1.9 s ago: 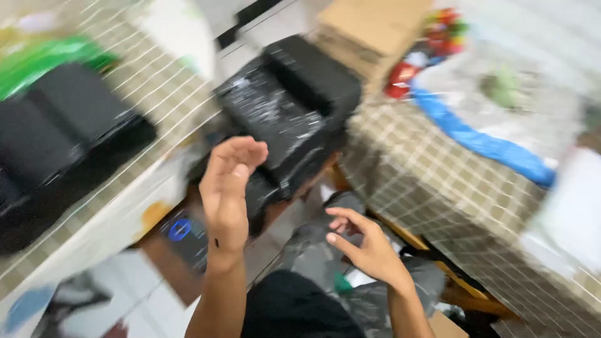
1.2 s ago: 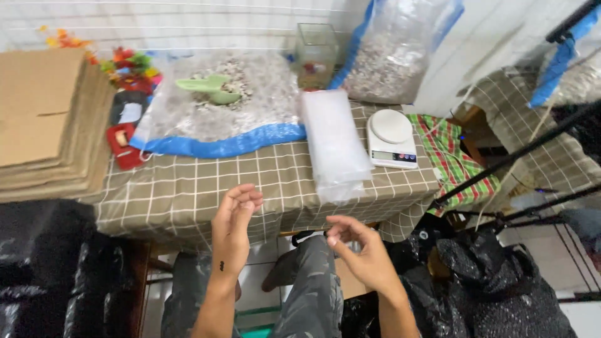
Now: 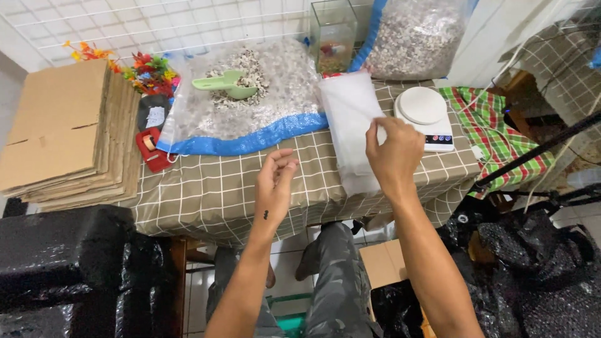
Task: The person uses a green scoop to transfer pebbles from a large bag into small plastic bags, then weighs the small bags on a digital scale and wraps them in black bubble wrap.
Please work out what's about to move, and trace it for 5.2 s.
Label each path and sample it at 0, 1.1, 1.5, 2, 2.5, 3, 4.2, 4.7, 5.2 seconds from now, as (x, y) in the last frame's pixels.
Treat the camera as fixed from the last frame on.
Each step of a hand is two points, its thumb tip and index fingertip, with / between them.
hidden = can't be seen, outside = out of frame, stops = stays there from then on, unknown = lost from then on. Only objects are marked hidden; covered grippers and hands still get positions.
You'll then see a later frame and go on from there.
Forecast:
green plastic scoop: (226, 84) (226, 84) (226, 84) (226, 84) (226, 84) (226, 84) (204, 90) (205, 89) (200, 90)
small clear plastic bag: (355, 122) (353, 179) (366, 198) (312, 240) (295, 294) (325, 273) (281, 161) (283, 19) (270, 75)
left hand: (291, 164)/(293, 151) (316, 160)/(319, 157) (323, 175)/(272, 146) (324, 272)/(326, 268) (301, 277)/(305, 275) (259, 141)/(241, 114) (201, 101)/(191, 89) (198, 100)/(191, 88) (194, 103)/(186, 89)
right hand: (376, 124)/(373, 123) (410, 216)/(400, 212) (414, 229)/(417, 228) (322, 272)/(327, 269) (324, 288)/(319, 290) (349, 227)/(351, 237) (318, 119)/(320, 123) outside (268, 80)/(267, 72)

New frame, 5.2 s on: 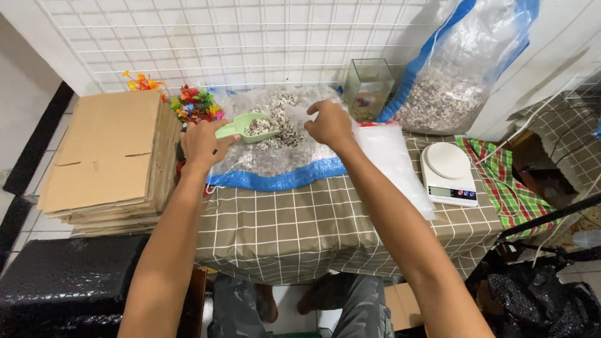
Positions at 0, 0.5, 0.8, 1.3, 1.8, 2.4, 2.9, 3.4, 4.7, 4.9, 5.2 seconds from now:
green plastic scoop: (244, 126) (234, 120) (240, 120) (236, 102) (243, 93) (237, 90) (221, 85) (215, 74) (255, 73) stops
small clear plastic bag: (315, 120) (318, 123) (317, 121) (314, 118) (306, 122) (294, 120) (319, 89) (321, 109) (287, 114) stops
left hand: (237, 137)/(231, 124) (227, 130)/(221, 117) (231, 129)/(225, 115) (220, 104)/(218, 89) (241, 99)/(220, 73) (223, 103)/(218, 87) (213, 101)/(195, 77) (201, 87)/(187, 69) (252, 82)/(236, 55) stops
right hand: (309, 123)/(307, 115) (284, 127)/(284, 125) (283, 122)/(281, 120) (271, 107)/(264, 103) (272, 91)/(265, 102) (280, 83)/(276, 79) (336, 30)/(325, 31) (333, 52)/(319, 56) (293, 72)/(286, 78) (293, 72)/(285, 79) (289, 69)/(281, 67)

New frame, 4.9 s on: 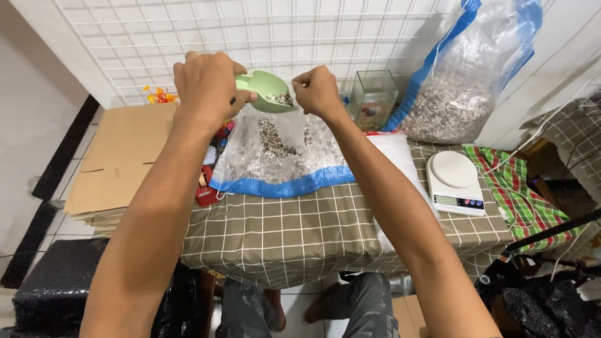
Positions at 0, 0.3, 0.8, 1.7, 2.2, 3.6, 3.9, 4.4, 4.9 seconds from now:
green plastic scoop: (258, 88) (257, 86) (250, 80) (269, 136) stops
small clear plastic bag: (291, 125) (290, 122) (301, 123) (500, 142) (527, 138) (559, 138) (533, 131) (521, 125) (497, 126)
left hand: (257, 96)/(241, 72) (255, 93)/(240, 70) (243, 95)/(225, 73) (266, 153)/(255, 142) (274, 156)/(252, 132) (561, 163)/(517, 174) (577, 131)/(557, 148) (531, 125)/(491, 135) (497, 126)/(489, 138)
right hand: (297, 84)/(290, 91) (294, 82)/(286, 80) (314, 67)/(306, 76) (538, 90)/(524, 94) (564, 99)/(553, 103) (479, 193)/(479, 191) (482, 203)/(491, 189) (468, 213)/(464, 200) (463, 208)/(467, 203)

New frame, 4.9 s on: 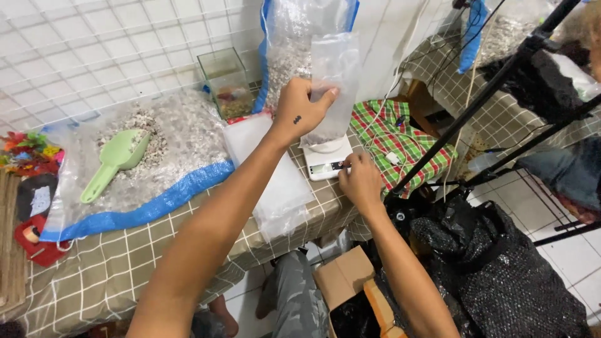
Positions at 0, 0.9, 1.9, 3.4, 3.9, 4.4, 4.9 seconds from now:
small clear plastic bag: (332, 90) (335, 97) (332, 112) (333, 112) (334, 112) (318, 111) (168, 133)
left hand: (329, 91)/(326, 105) (334, 96)/(337, 93) (334, 115)/(332, 108) (191, 207)/(197, 206) (182, 204)/(198, 203) (187, 200)/(197, 198) (199, 194)/(200, 186)
right hand: (343, 172)/(346, 167) (309, 184)/(352, 152) (310, 185)/(352, 155) (363, 162)/(377, 154) (336, 130)/(345, 122) (320, 131)/(326, 135) (200, 164)/(208, 160)

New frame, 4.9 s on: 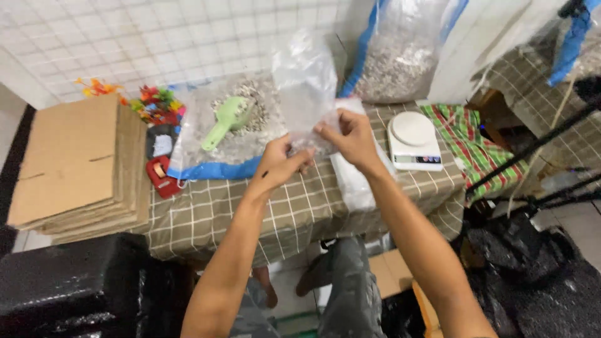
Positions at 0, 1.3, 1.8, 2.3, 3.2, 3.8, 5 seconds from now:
small clear plastic bag: (305, 94) (245, 118) (249, 108) (251, 121) (220, 81) (246, 145) (260, 190)
left hand: (312, 153)/(312, 147) (259, 136)/(259, 144) (262, 120)/(263, 128) (249, 100)/(247, 118) (209, 88)/(215, 78) (221, 130)/(228, 126) (265, 151)/(261, 153)
right hand: (317, 127)/(323, 125) (259, 137)/(262, 143) (254, 123)/(260, 130) (258, 108)/(264, 120) (250, 91)/(250, 91) (260, 112)/(259, 111) (261, 168)/(259, 163)

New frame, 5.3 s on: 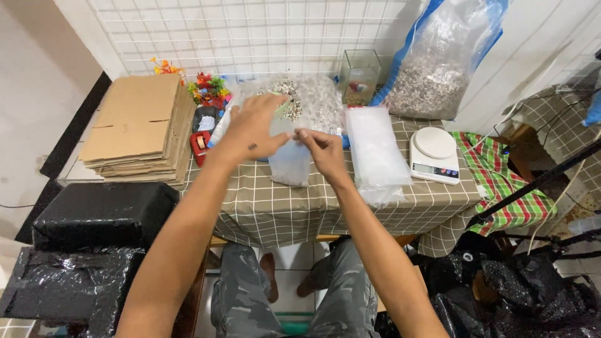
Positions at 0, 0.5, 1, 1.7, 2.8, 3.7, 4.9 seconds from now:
small clear plastic bag: (289, 153) (296, 143) (295, 146) (300, 146) (303, 128) (311, 110) (300, 152)
left hand: (287, 136)/(288, 100) (278, 121)/(282, 122) (277, 117)/(285, 118) (279, 146)/(260, 120) (289, 176)/(280, 163) (323, 172)/(325, 173) (288, 159)/(288, 154)
right hand: (296, 132)/(295, 129) (318, 111)/(319, 106) (316, 113)/(318, 106) (313, 121)/(315, 113) (285, 81)/(289, 79) (299, 66)/(301, 62) (301, 141)/(293, 128)

